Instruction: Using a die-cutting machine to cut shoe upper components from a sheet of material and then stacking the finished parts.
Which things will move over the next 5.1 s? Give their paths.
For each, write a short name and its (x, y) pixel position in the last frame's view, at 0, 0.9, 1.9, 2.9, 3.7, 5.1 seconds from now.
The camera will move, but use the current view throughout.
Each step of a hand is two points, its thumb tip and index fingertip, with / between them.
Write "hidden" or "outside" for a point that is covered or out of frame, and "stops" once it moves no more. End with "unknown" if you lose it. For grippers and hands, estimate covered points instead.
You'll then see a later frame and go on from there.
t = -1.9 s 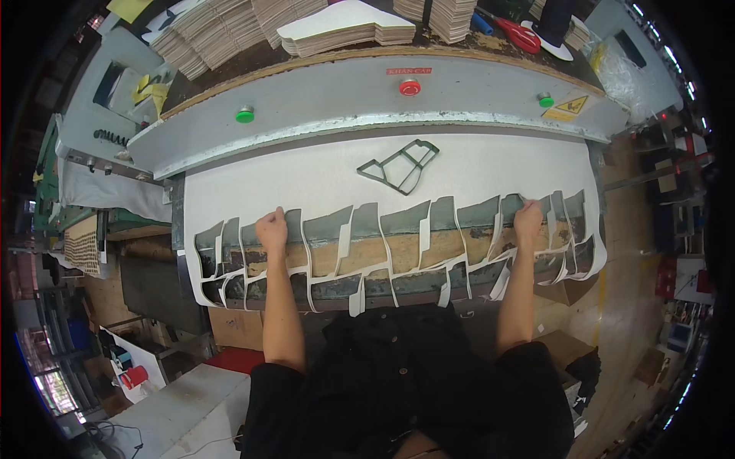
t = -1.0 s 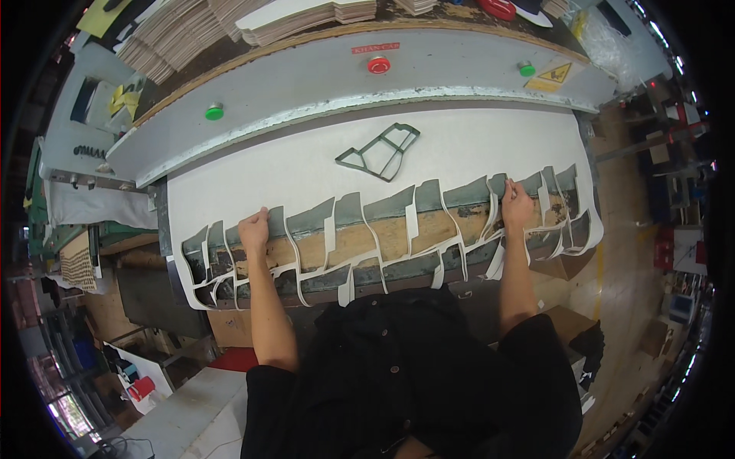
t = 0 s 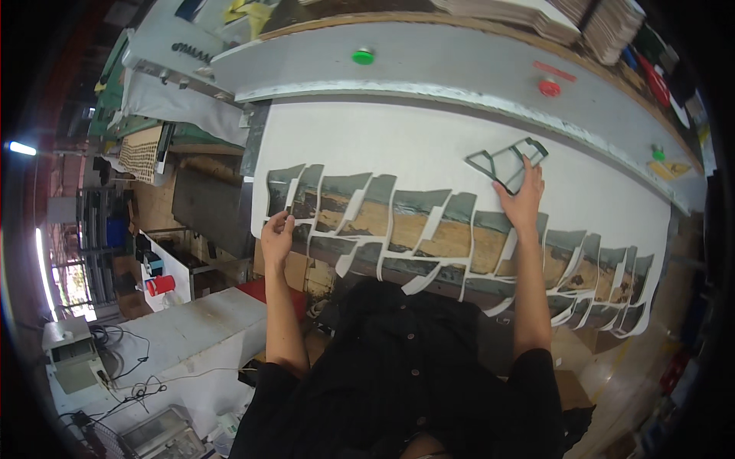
green metal cutting die: (506, 164) (348, 139) (320, 144) (312, 142) (303, 142) (293, 119)
large white material sheet: (454, 197) (454, 197) (404, 177) (343, 167) (250, 138) (250, 138)
sliding press table with green cutting board: (442, 238) (442, 238) (442, 238) (442, 238) (442, 238) (404, 183)
left hand: (291, 216)/(288, 212) (262, 192)/(263, 187) (281, 171)/(278, 149) (286, 152)/(286, 146) (285, 174)/(283, 152) (296, 194)/(298, 186)
right hand: (494, 183)/(522, 155) (341, 165)/(341, 129) (302, 174)/(307, 146) (296, 172)/(304, 145) (293, 174)/(300, 146) (341, 114)/(355, 132)

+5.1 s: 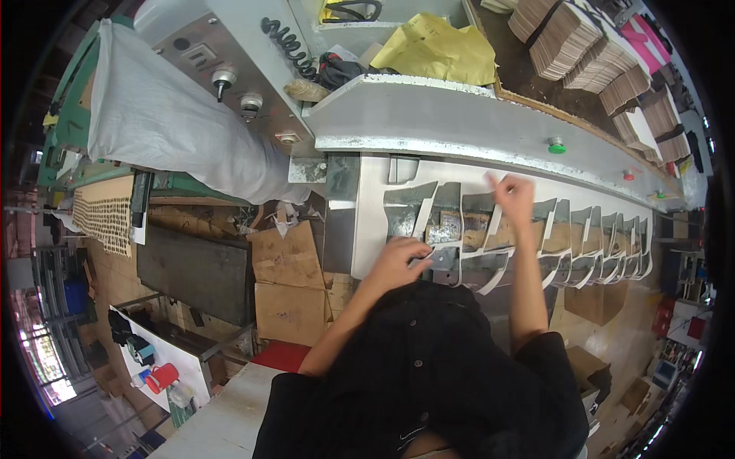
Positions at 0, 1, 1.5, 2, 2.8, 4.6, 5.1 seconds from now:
green metal cutting die: (403, 171) (404, 171) (404, 171) (427, 201) (450, 213) hidden hidden
sliding press table with green cutting board: (488, 229) (493, 203) (503, 238) (507, 288) (507, 288) (511, 225) (496, 208)
white cut shoe piece: hidden hidden hidden (425, 199) (448, 218) hidden hidden
left hand: (429, 263)/(428, 253) (454, 250)/(456, 234) (425, 206)/(416, 185) (409, 233)/(408, 230) (416, 247)/(414, 235) (454, 281)/(455, 262) (457, 256)/(454, 240)
right hand: (486, 176)/(494, 193) (461, 250)/(475, 234) (461, 263)/(476, 265) (465, 267)/(470, 271) (453, 240)/(463, 236) (525, 138)/(526, 150) unknown

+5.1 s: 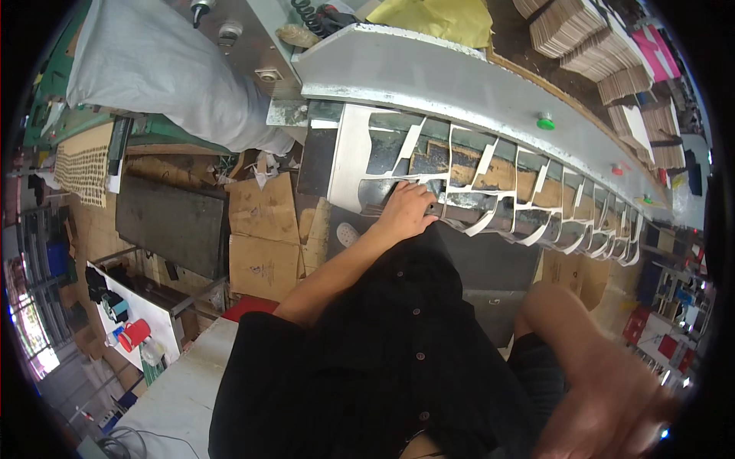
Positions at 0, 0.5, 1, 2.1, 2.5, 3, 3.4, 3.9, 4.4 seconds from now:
green metal cutting die: hidden hidden (432, 149) (479, 229) (496, 226) (492, 187) (492, 187) (488, 180) (474, 215)
sliding press table with green cutting board: (482, 172) (461, 183) (456, 239) stops
white cut shoe piece: hidden hidden hidden (469, 214) (487, 209) (491, 190) (491, 190) (486, 180) (443, 198)
white cut shoe piece: hidden hidden hidden (427, 169) (425, 165) (436, 157) (425, 146) (380, 177) (419, 188)
left hand: (435, 220)/(434, 203) (440, 218)/(439, 204) (409, 200)/(400, 174) (422, 199)/(406, 176) (415, 192)/(405, 188) (433, 175)/(422, 175) (418, 154)/(408, 161) (366, 193)/(357, 189) (417, 195)/(416, 187)

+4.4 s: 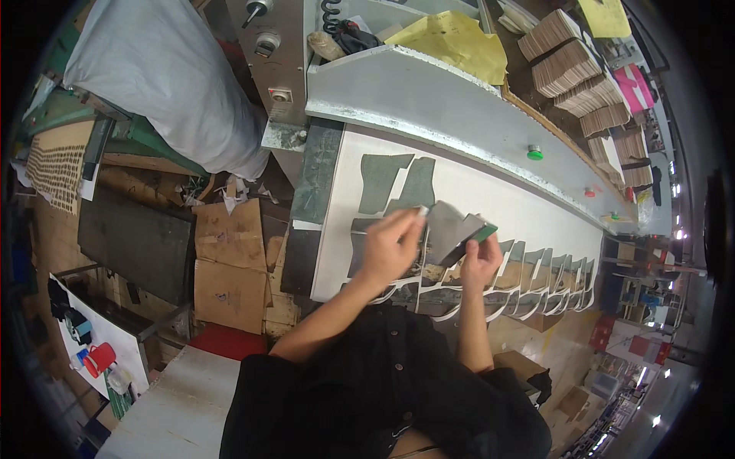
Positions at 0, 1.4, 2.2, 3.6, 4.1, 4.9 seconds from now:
green metal cutting die: (466, 239) (460, 200) (449, 197) (457, 167) stops
sliding press table with green cutting board: (459, 273) (459, 273) (459, 273) (487, 214) (505, 205) (546, 247)
white cut shoe piece: (443, 224) (363, 200) (426, 191) stops
left hand: (419, 222)/(417, 214) (392, 182)/(385, 165) (429, 249)/(423, 222) (429, 241)/(423, 227) (428, 240)/(425, 223) (445, 231)/(433, 204)
right hand: (465, 238)/(474, 224) (466, 196)/(474, 193) (432, 229)/(451, 202) (490, 151)/(491, 163) (442, 247)/(452, 229) (448, 229)/(456, 214)

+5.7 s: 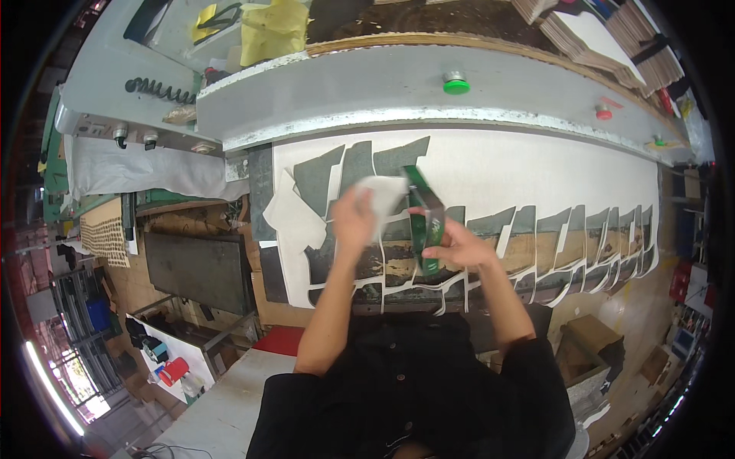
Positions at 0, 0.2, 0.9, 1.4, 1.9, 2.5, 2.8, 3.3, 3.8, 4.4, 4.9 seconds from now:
green metal cutting die: (426, 218) (425, 186) (441, 169) (438, 169) (430, 149) (430, 149) (430, 149) (430, 149) (437, 165) (458, 287) (417, 335)
sliding press table with green cutting board: (459, 252) (459, 252) (459, 252) (459, 252) (459, 252) (444, 178) (448, 175) (449, 196) (467, 240) stops
white cut shoe piece: (379, 197) (342, 192) (313, 173) stops
white cut shoe piece: hidden hidden hidden hidden hidden hidden hidden hidden (433, 174) (433, 248) (440, 293)
left hand: (365, 192)/(361, 192) (335, 192)/(309, 178) (411, 214)/(408, 201) (410, 214)/(407, 200) (398, 203)/(388, 185) (374, 226)/(367, 213) (386, 240)/(374, 222) (385, 255)/(370, 247) (383, 257)/(375, 260) (414, 231)/(420, 222) (420, 334)/(428, 310)
right hand: (422, 255)/(410, 218) (459, 204)/(434, 191) (460, 198)/(464, 193) (459, 198)/(463, 193) (444, 163)/(461, 169) (430, 234)/(440, 222) (427, 244)/(432, 218) (433, 247)/(440, 231) (453, 192)/(460, 178) (482, 264)/(477, 259) (445, 332)/(436, 311)

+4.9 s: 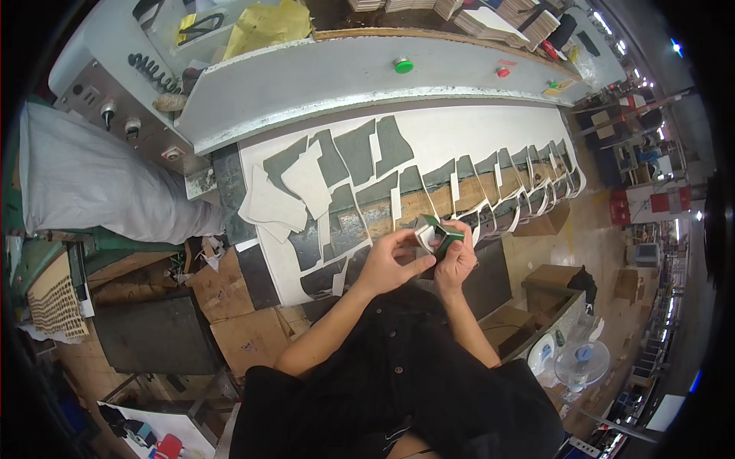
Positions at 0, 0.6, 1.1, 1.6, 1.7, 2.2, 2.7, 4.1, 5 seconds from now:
green metal cutting die: (440, 235) (456, 161) (431, 143) (423, 141) (423, 142) (421, 137) (414, 120) (414, 120) (471, 182)
sliding press table with green cutting board: (413, 207) (413, 207) (413, 207) (413, 207) (413, 207) (413, 207) (414, 174) (428, 173) (454, 203)
white cut shoe piece: (426, 236) (330, 189) (317, 192) stops
left hand: (432, 258)/(428, 239) (318, 158)/(301, 146) (433, 192)/(416, 169) (430, 189)/(413, 169) (431, 188)/(415, 168) (430, 183)/(413, 162) (400, 85)/(391, 100) (404, 193)/(395, 211) (397, 185)/(386, 180)
right hand: (454, 239)/(435, 237) (470, 130)/(457, 132) (431, 177)/(432, 148) (425, 170)/(428, 141) (425, 171)/(428, 141) (424, 165)/(427, 136) (448, 182)/(448, 167) (459, 175)/(458, 167) (473, 208)/(458, 184)

